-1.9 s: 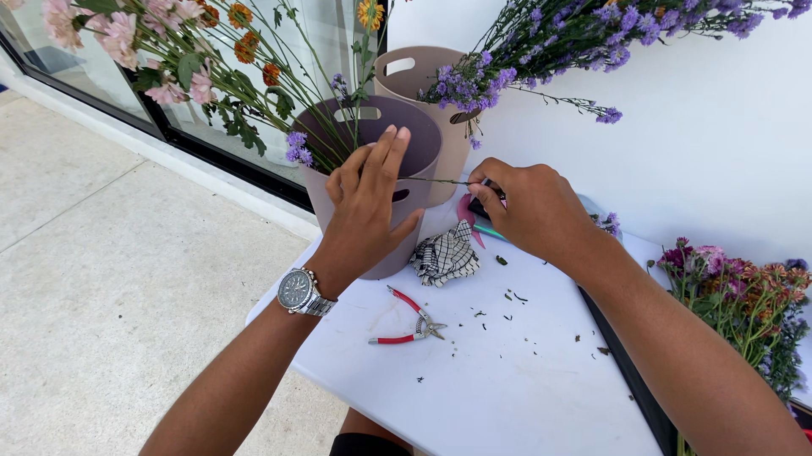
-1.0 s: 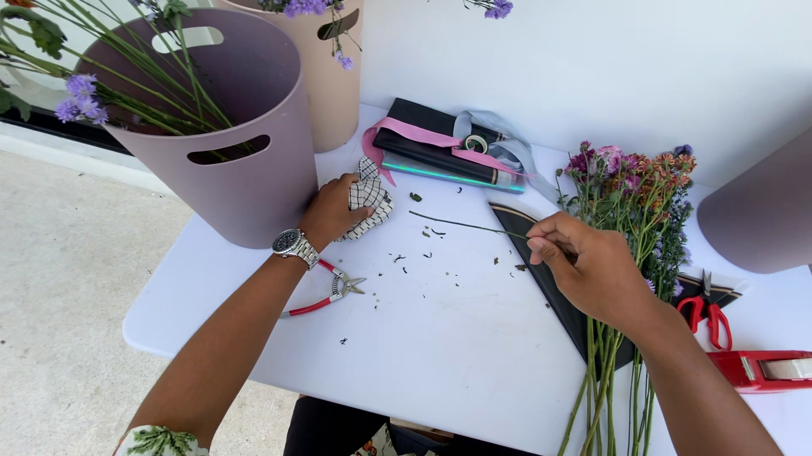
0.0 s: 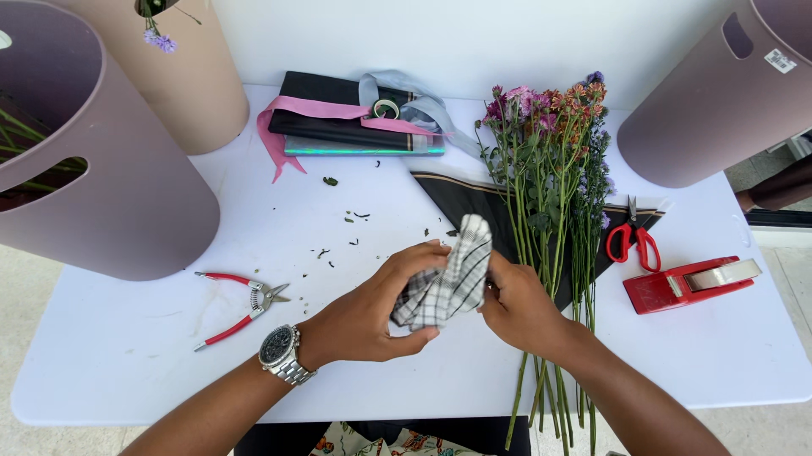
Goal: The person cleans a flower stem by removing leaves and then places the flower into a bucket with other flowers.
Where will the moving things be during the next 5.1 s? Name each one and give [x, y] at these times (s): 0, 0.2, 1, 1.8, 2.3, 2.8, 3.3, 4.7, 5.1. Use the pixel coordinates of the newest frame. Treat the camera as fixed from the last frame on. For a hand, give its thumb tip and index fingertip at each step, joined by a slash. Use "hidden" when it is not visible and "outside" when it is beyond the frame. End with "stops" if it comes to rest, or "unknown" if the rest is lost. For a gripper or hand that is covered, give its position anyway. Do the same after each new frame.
thin flower stem with purple blooms: [460, 275] [466, 287] [489, 287] [495, 317] [481, 328] [489, 331] [502, 323] [477, 336] [477, 272]
black and white checkered cloth: [447, 281] [420, 291] [405, 304] [452, 322] [448, 360] [438, 356] [394, 304] [420, 347] [361, 145]
left hand: [435, 326]/[444, 263] [433, 321]/[442, 279] [415, 306]/[429, 273] [436, 357]/[462, 293] [452, 342]/[455, 321] [424, 330]/[438, 314] [352, 305]/[371, 273] [416, 336]/[428, 313] [359, 140]/[342, 109]
right hand: [470, 281]/[461, 266] [457, 287]/[454, 288] [501, 297]/[499, 290] [495, 316]/[496, 324] [486, 324]/[486, 331] [493, 331]/[490, 334] [518, 334]/[509, 320] [477, 347]/[473, 340] [491, 289]/[486, 285]

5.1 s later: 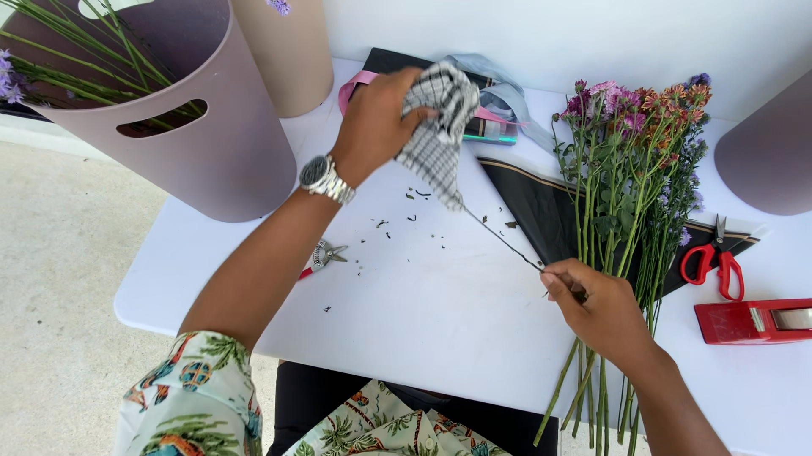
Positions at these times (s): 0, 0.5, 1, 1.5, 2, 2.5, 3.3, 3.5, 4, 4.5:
thin flower stem with purple blooms: [535, 266] [499, 236] [467, 269] [489, 284] [515, 313] [520, 318] [508, 311] [513, 297] stops
black and white checkered cloth: [438, 124] [405, 106] stops
red-handled pruning shears: [318, 257] [318, 257] [318, 257] [308, 250] [383, 307] [400, 319] [392, 303] [384, 294] [455, 326] [539, 333]
left hand: [438, 118]/[427, 86] [465, 227]/[467, 200] [378, 276]/[378, 242] [317, 262]/[298, 235] [395, 312]/[391, 312] [419, 327]/[412, 332] [411, 307]/[390, 324] [402, 299]/[385, 305] [471, 344]/[454, 306] [491, 299]/[490, 311]
right hand: [547, 285]/[542, 281] [508, 240]/[504, 240] [483, 276]/[477, 279] [501, 294]/[501, 294] [535, 327]/[534, 324] [539, 333]/[538, 330] [524, 324]/[522, 321] [528, 307]/[520, 307] [488, 370]/[490, 322] [527, 388]/[520, 320]

